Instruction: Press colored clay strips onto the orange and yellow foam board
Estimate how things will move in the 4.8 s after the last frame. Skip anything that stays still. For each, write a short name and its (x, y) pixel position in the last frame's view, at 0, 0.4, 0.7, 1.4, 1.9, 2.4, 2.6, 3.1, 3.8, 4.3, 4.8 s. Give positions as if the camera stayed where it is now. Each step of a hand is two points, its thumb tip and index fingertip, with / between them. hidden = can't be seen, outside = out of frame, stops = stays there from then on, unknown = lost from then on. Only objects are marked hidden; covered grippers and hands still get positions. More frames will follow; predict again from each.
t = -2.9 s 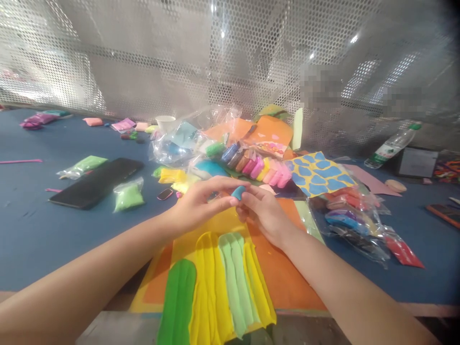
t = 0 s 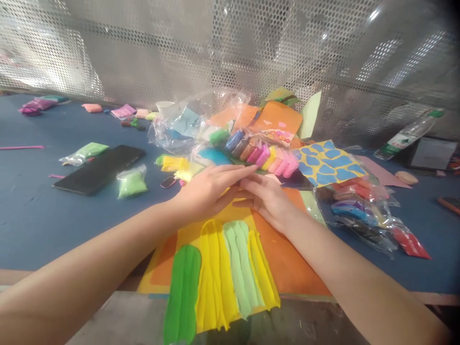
yellow sheet with clay strips: (220, 258) (220, 258) (220, 258) (214, 258) (221, 260) (223, 236) (220, 235) (217, 246) stops
left hand: (239, 188)/(257, 170) (229, 189)/(242, 190) (224, 184)/(233, 184) (221, 188)/(222, 189) (226, 195)/(219, 193) (217, 178)/(212, 184) (216, 171)/(210, 176) (241, 192)/(249, 166) (245, 189)/(251, 153) (238, 171)/(247, 144) (197, 145)/(240, 150)
right hand: (242, 179)/(235, 177) (270, 170)/(270, 165) (289, 148)/(295, 181) (255, 173)/(254, 171) (258, 179)/(259, 165) (264, 167)/(267, 156) (272, 159)/(267, 166) (240, 180)/(237, 176) (244, 178)/(244, 177) (217, 221)/(195, 193) (215, 214)/(206, 185)

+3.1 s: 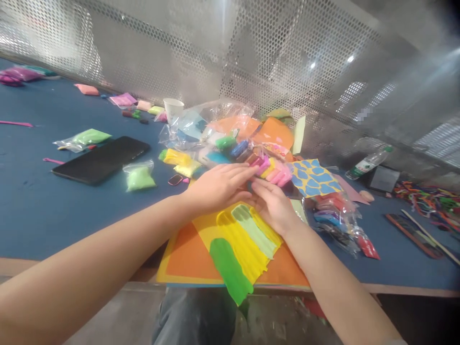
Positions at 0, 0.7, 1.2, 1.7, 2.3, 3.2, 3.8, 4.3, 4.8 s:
blue clay ball: hidden hidden hidden hidden hidden (227, 186) (228, 193) (229, 198) (226, 205)
left hand: (251, 195)/(258, 173) (257, 192)/(262, 162) (255, 176)/(260, 154) (220, 150)/(250, 158) (205, 147)/(236, 149) (206, 142)/(237, 145) (210, 144)/(238, 148) (220, 152)/(243, 156) (220, 152)/(244, 157)
right hand: (252, 185)/(247, 180) (256, 183)/(254, 182) (230, 218)/(216, 191) (229, 212)/(222, 186) (231, 216)/(216, 201) (233, 207)/(225, 186) (230, 209)/(222, 189) (233, 205)/(224, 190) (233, 205)/(226, 201)

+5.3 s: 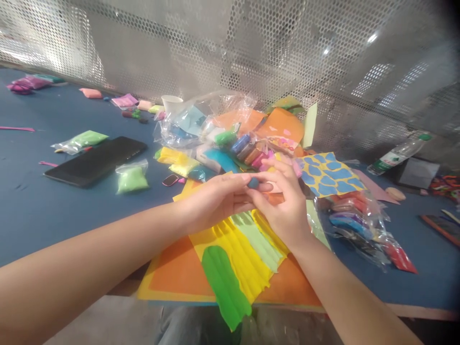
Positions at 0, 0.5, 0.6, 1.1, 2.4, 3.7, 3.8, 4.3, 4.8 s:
blue clay ball: (253, 183) (256, 186) (257, 187) (260, 190) (244, 206) (225, 254) (224, 253) (223, 250) (220, 249)
left hand: (251, 174)/(264, 184) (260, 187)/(265, 194) (260, 186)/(267, 195) (263, 192)/(265, 200) (237, 169)/(240, 161) (239, 183)/(244, 186) stops
right hand: (251, 189)/(253, 178) (249, 193)/(245, 181) (249, 193)/(245, 181) (253, 193)/(246, 181) (244, 214)/(235, 198) (239, 273)/(223, 265) (238, 273)/(223, 263) (233, 278)/(221, 259) (231, 276)/(219, 257)

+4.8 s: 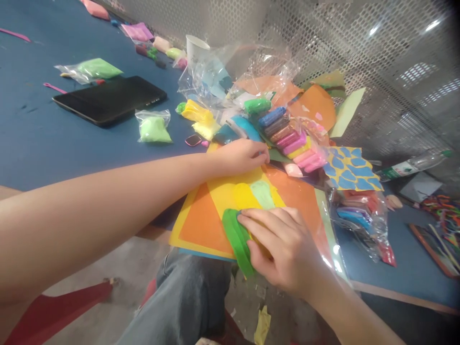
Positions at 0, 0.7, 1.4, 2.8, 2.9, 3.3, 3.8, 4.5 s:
blue clay ball: (239, 215) (246, 218) (251, 225) (261, 244) stops
left hand: (264, 158)/(265, 164) (264, 158)/(264, 165) (264, 158)/(264, 165) (265, 158)/(264, 165) (264, 158)/(263, 165) (268, 153)/(264, 159) (194, 141)/(188, 142) (223, 138)/(236, 135)
right hand: (251, 239)/(239, 221) (253, 251)/(242, 230) (262, 267)/(249, 245) (268, 292)/(263, 274) (271, 297)/(269, 289) (317, 298)/(303, 297) (300, 243)/(293, 217) (308, 242)/(289, 218)

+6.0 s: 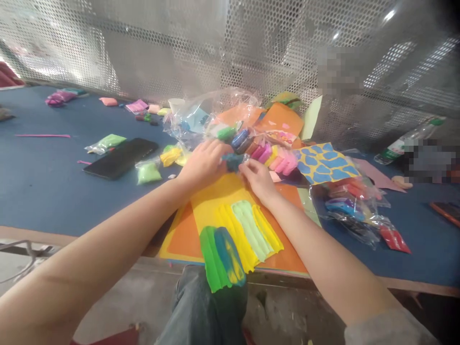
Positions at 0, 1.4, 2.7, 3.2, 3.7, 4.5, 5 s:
packet of dark blue clay: (234, 161) (236, 169) (236, 171) (236, 171) (235, 171) (233, 171) (230, 175)
left hand: (227, 164)/(231, 156) (234, 169)/(233, 169) (237, 171)/(235, 172) (236, 172)/(227, 178) (230, 177)/(225, 180) (228, 171)/(222, 178) (232, 174)/(234, 175)
right hand: (238, 167)/(244, 176) (235, 174)/(238, 180) (237, 172)/(240, 172) (235, 175)/(237, 183) (235, 175)/(240, 185) (232, 177)/(232, 177) (232, 185)/(236, 187)

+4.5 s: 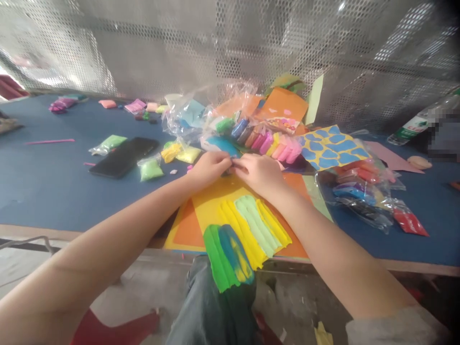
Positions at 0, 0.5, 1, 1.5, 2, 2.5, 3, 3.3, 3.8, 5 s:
small blue clay piece: hidden hidden (234, 171) (281, 146) (270, 153) (256, 162) (239, 216) (234, 218) hidden hidden
packet of dark blue clay: (233, 162) (230, 167) (227, 172) (221, 157) hidden hidden hidden hidden hidden hidden
left hand: (228, 162)/(222, 171) (232, 165)/(234, 166) (224, 170)/(227, 169) (224, 164)/(215, 151) (236, 177)/(237, 152) (234, 179)/(235, 151) (232, 178)/(236, 153) (232, 178)/(236, 153) (223, 145)/(236, 143) (189, 138)/(226, 131)
right hand: (232, 168)/(232, 168) (233, 177)/(237, 178) (228, 176)/(230, 178) (289, 124)/(280, 146) (284, 126)/(283, 156) (251, 148)/(249, 141) (232, 222)/(223, 208) (234, 223)/(218, 211) (228, 186)/(217, 180) (200, 229)/(187, 172)

